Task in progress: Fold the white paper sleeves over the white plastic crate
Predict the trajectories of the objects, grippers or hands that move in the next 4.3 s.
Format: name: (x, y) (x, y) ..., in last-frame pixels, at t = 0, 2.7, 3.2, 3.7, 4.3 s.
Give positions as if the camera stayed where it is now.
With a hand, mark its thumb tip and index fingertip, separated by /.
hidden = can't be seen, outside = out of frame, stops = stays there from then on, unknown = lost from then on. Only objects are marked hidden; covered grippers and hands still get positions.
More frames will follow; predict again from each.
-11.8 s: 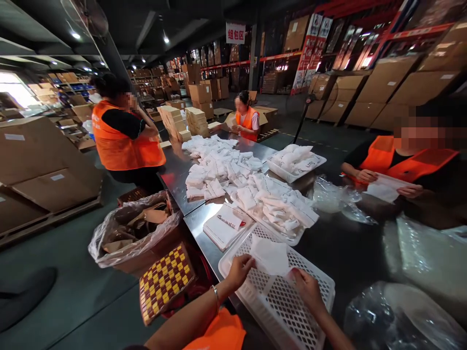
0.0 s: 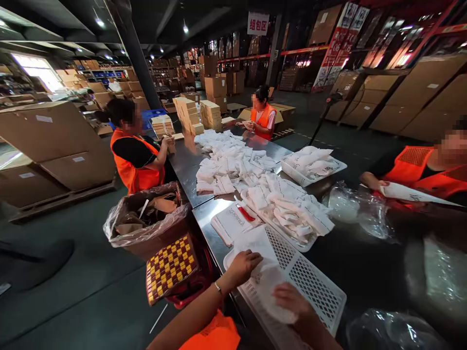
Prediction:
white paper sleeve: (267, 275) (279, 264) (274, 271) (273, 273) (274, 275)
left hand: (257, 265)/(263, 261) (266, 274)/(256, 275) (254, 277)/(248, 269) (246, 258)/(260, 253) (259, 268)/(269, 265)
right hand: (281, 304)/(276, 299) (262, 284)/(255, 282) unknown

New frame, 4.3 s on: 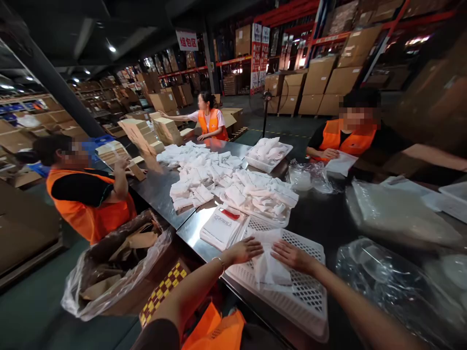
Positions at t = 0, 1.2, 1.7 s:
white paper sleeve: (270, 259) (271, 257) (267, 246)
left hand: (256, 259)/(264, 253) (260, 270)/(264, 265) (256, 254)/(259, 257)
right hand: (282, 257)/(270, 256) (287, 265)/(270, 259) (284, 259)/(278, 257)

